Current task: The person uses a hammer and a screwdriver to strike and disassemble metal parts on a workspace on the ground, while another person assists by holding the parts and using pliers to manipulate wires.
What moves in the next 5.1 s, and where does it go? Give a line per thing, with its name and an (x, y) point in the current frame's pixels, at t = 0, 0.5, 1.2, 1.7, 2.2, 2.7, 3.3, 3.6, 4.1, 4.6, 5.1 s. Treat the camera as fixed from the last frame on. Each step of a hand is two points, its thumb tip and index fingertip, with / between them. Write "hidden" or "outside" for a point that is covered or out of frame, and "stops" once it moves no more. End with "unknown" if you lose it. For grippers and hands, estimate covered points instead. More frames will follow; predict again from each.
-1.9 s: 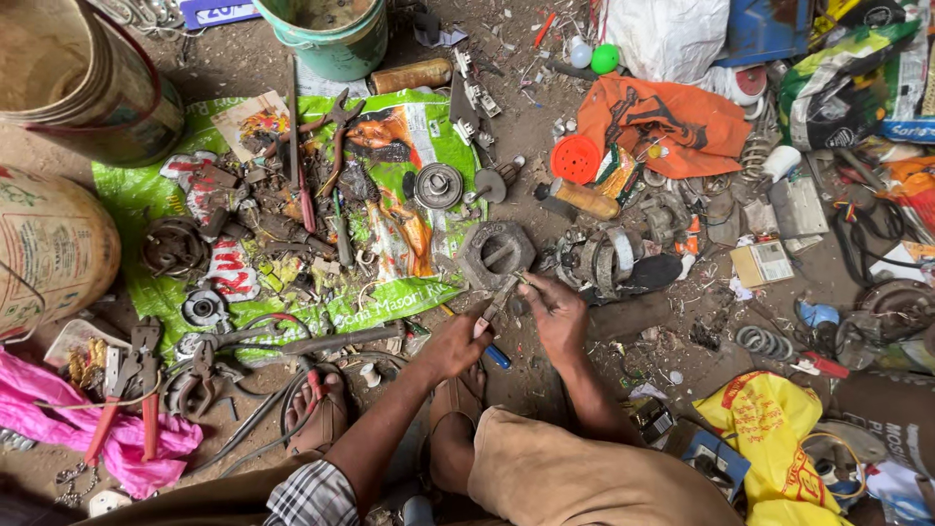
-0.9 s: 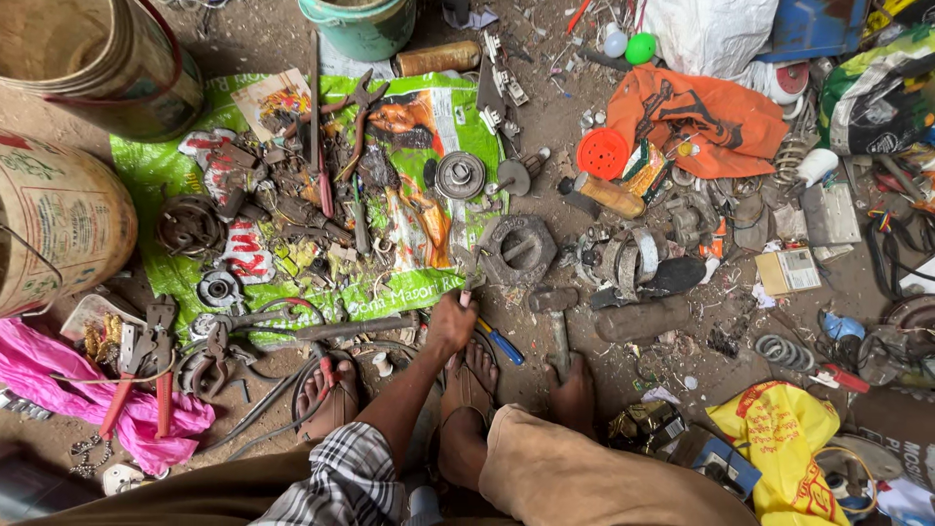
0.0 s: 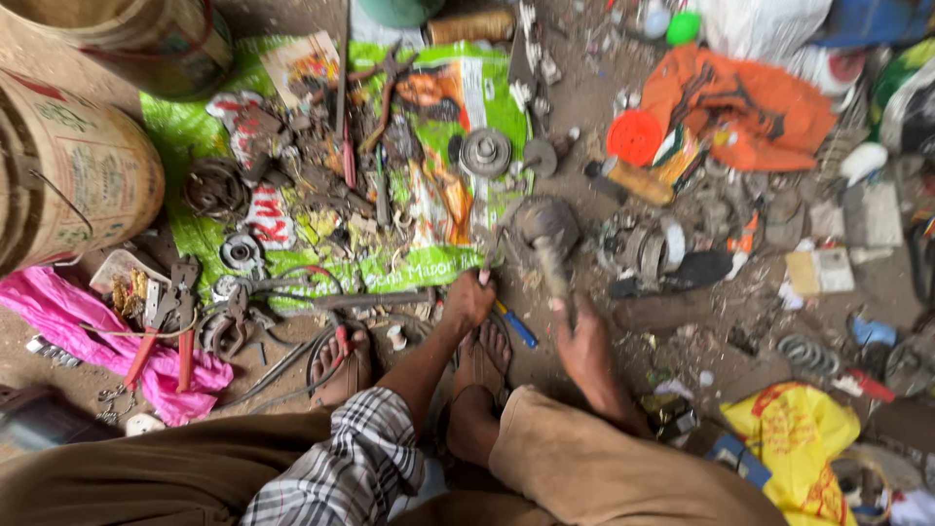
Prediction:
hammer: (554, 267) (566, 263) (565, 269) (585, 319) (582, 377) (582, 377) (582, 377) (590, 316) (588, 313) (546, 273) (589, 271)
pink-handled pliers: (485, 272) (488, 270) (488, 271) (501, 290) (521, 293) (512, 293) (501, 286) (491, 273) stops
small metal part: (501, 228) (501, 227) (499, 228) (522, 241) (552, 258) (539, 255) (527, 248) (499, 232) hidden hidden hidden
left hand: (490, 282)/(483, 282) (493, 287)/(479, 289) (492, 288)/(479, 292) (505, 306)/(502, 283) (521, 320)/(514, 280) (515, 316)/(507, 279) (506, 303)/(504, 303) (499, 286)/(489, 294) (501, 277)/(488, 283) (505, 281)/(490, 286) (502, 284)/(484, 279)
right hand: (556, 307)/(562, 308) (572, 307)/(576, 307) (568, 313)/(580, 310) (579, 341)/(597, 326) (570, 273)/(573, 256) (550, 268)/(550, 255) (537, 259)/(541, 241) (575, 312)/(588, 301) (578, 345)/(578, 351) (541, 299)/(545, 299) (563, 303)/(570, 304)

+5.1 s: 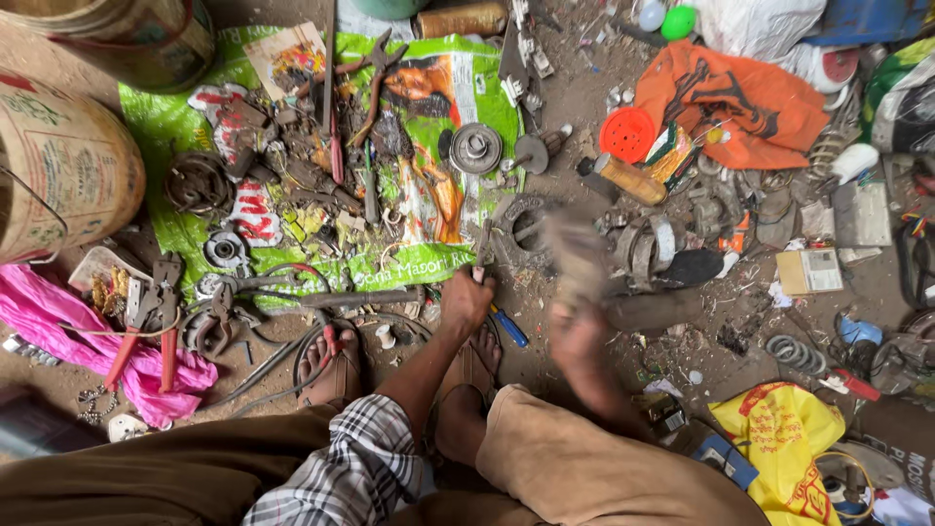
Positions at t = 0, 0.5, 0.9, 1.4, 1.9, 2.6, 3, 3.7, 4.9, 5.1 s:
hammer: (576, 270) (670, 288) (613, 273) (528, 281) (544, 273) (562, 302) hidden hidden (565, 293) (560, 307)
pink-handled pliers: (479, 267) (476, 270) (474, 268) (474, 267) (465, 266) (413, 245) (411, 244) (456, 253) (458, 266) (458, 267)
small metal part: hidden hidden hidden hidden hidden hidden hidden (502, 231) (470, 218) (468, 219)
left hand: (491, 282)/(473, 277) (483, 286)/(472, 299) (483, 285)/(469, 290) (483, 282)/(467, 282) (472, 270)/(459, 275) (430, 254)/(431, 256) (428, 261)/(429, 256) (465, 271)/(459, 250) (467, 277)/(450, 263) (465, 278)/(452, 261)
right hand: (550, 302)/(558, 303) (619, 320)/(613, 325) (603, 304)/(597, 319) (538, 320)/(540, 312) (546, 302)/(542, 299) (557, 304)/(562, 294) (469, 202)/(467, 202) (500, 231)/(504, 217) (552, 288)/(563, 273) (546, 334)/(572, 328)

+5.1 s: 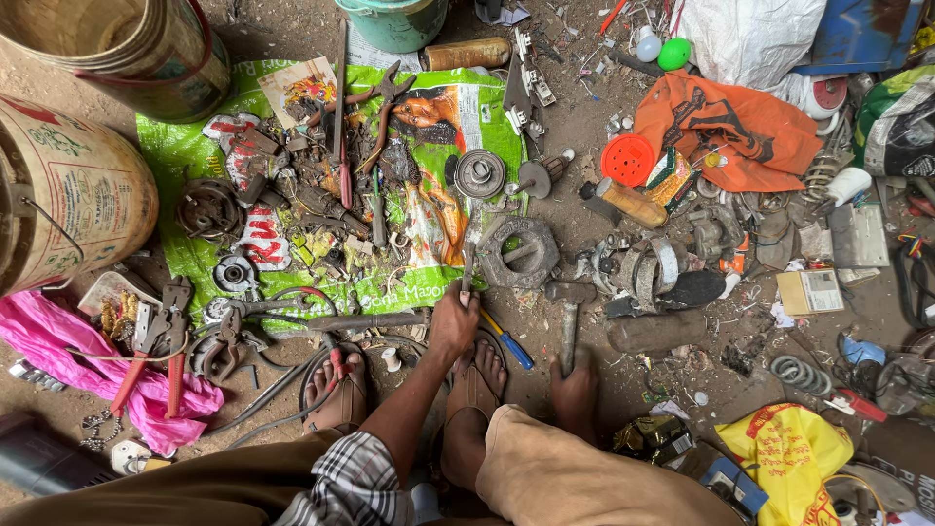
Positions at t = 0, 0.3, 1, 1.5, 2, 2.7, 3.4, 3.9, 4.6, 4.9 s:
hammer: (568, 329) (581, 331) (531, 285) (529, 301) (509, 298) (546, 287) (590, 298) (579, 282) (621, 322) (553, 280)
right hand: (554, 354)/(580, 349) (573, 365)/(572, 373) (543, 323)/(554, 319) (537, 331)/(540, 332) (526, 326)/(533, 328) (558, 325)/(568, 328) (589, 329)/(595, 323) (584, 324)/(581, 327) (565, 332)/(573, 325) (565, 318)/(573, 327)

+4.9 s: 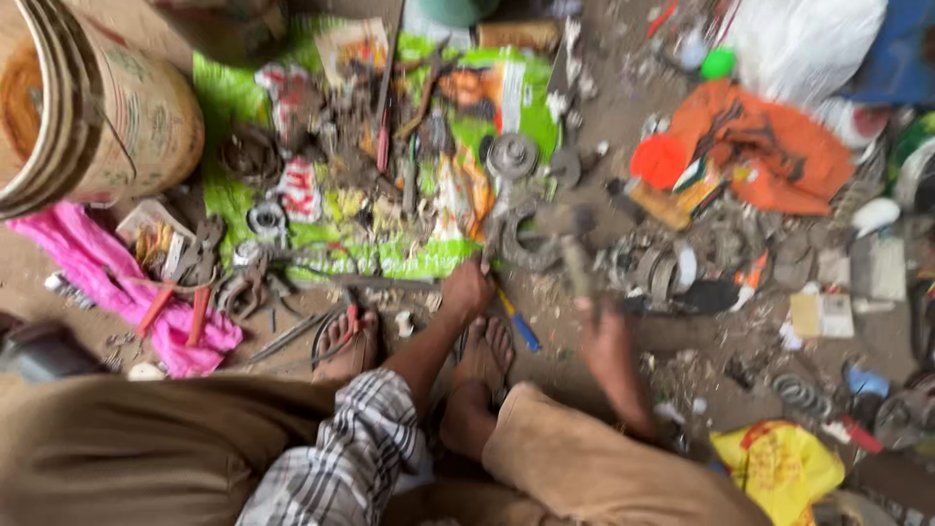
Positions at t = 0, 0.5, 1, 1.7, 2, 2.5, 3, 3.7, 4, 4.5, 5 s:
hammer: (576, 260) (591, 303) (568, 358) stops
pink-handled pliers: (486, 257) (483, 262) (506, 284) (520, 285) (517, 284) (476, 260) (423, 275) stops
small metal part: hidden (499, 221) (531, 260) (547, 256) (544, 253) (558, 257) (555, 239) (564, 243) (565, 237) (566, 234) (571, 228)
left hand: (486, 274)/(478, 263) (485, 277)/(476, 265) (511, 293)/(508, 271) (520, 298)/(519, 274) (521, 296)/(517, 276) (487, 275)/(475, 254) (532, 230)/(537, 215) (553, 242)/(560, 234) (557, 241)/(565, 229) (557, 234)/(567, 226) (557, 232)/(566, 220)
right hand: (580, 303)/(587, 314) (583, 340)/(591, 345) (545, 284)/(556, 254) (556, 273)/(554, 259) (556, 272)/(551, 256) (569, 252)/(569, 239) (571, 259)/(558, 240) (577, 256)/(582, 238) (568, 254)/(574, 236) (572, 249)/(576, 236) (587, 235)/(582, 216)

